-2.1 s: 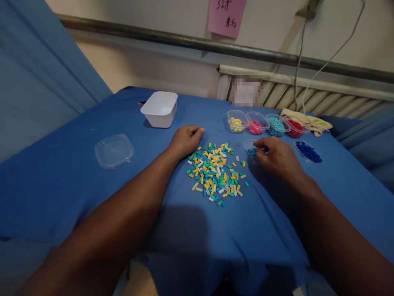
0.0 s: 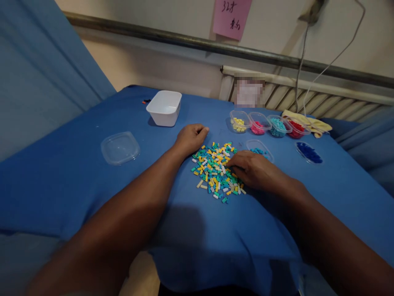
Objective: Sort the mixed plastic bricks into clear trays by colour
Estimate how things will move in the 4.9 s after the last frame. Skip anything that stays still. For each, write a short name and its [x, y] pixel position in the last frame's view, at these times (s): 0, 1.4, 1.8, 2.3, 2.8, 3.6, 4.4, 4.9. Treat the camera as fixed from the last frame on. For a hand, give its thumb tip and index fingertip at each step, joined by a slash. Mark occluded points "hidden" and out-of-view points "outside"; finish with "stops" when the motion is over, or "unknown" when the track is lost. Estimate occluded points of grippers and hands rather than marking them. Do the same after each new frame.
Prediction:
right hand: [234, 167]/[225, 169] [258, 147]/[259, 143] [268, 144]/[266, 141] [223, 164]/[218, 162] [227, 180]/[224, 183] [230, 189]/[229, 194] [226, 192]/[225, 194] [264, 154]/[263, 150]

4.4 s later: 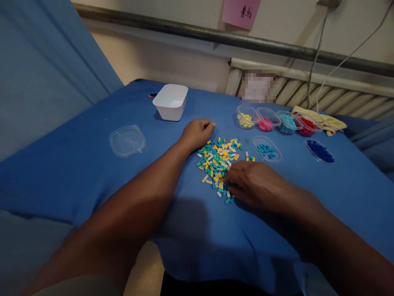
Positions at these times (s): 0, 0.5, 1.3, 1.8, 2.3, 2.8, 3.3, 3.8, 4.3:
right hand: [230, 187]/[229, 189] [271, 150]/[270, 147] [235, 200]/[238, 203] [239, 200]/[244, 207] [226, 196]/[226, 198] [253, 161]/[251, 154] [255, 157]/[249, 155] [243, 176]/[233, 173] [240, 177]/[233, 179]

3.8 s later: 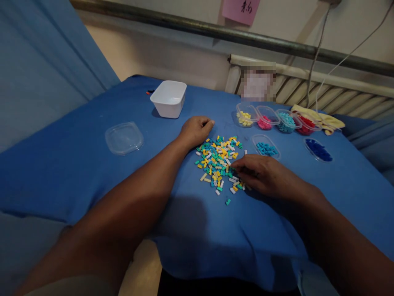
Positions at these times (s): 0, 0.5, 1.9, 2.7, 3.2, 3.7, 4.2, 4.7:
small light blue brick: hidden hidden hidden hidden [269, 146] [269, 144] [250, 160] [250, 160]
right hand: [241, 175]/[231, 172] [238, 176]/[231, 178] [234, 177]/[228, 178] [275, 141]/[271, 135] [272, 147]/[266, 144] [270, 145]/[269, 135] [250, 163]/[248, 153] [249, 164]/[244, 153]

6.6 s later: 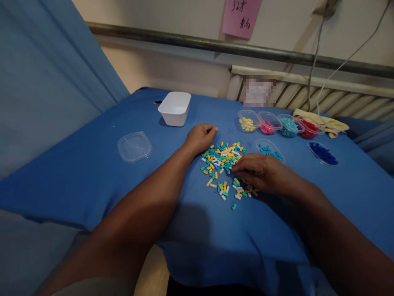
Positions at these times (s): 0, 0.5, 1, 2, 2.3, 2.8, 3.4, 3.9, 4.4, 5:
right hand: [239, 174]/[232, 176] [236, 178]/[227, 173] [231, 173]/[229, 177] [229, 174]/[222, 175] [229, 172]/[222, 173] [278, 143]/[274, 140] [237, 175]/[229, 176] [236, 180]/[227, 182] [237, 172]/[232, 174] [260, 155]/[254, 153]

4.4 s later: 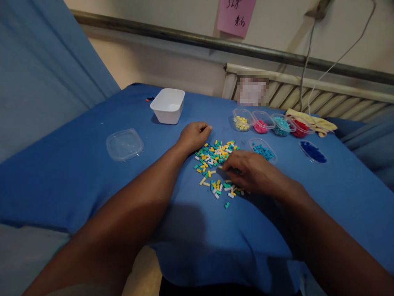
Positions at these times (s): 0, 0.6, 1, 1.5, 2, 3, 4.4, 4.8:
right hand: [231, 171]/[226, 173] [254, 154]/[248, 152] [232, 183]/[224, 186] [221, 190]/[214, 194] [231, 179]/[224, 180] [268, 144]/[263, 138] [231, 258]/[221, 258] [213, 185]/[209, 192]

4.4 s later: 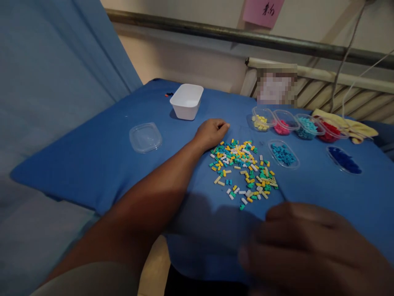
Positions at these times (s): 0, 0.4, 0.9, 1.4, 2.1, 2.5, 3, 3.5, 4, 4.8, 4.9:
right hand: [253, 263]/[239, 261] [227, 183]/[222, 190] [262, 157]/[253, 154] [280, 141]/[276, 138] [250, 156]/[242, 156] [249, 159]/[243, 160] [243, 158]/[236, 159] [249, 176]/[238, 170] [244, 175]/[234, 176] [275, 152]/[269, 149] [285, 150]/[279, 148]

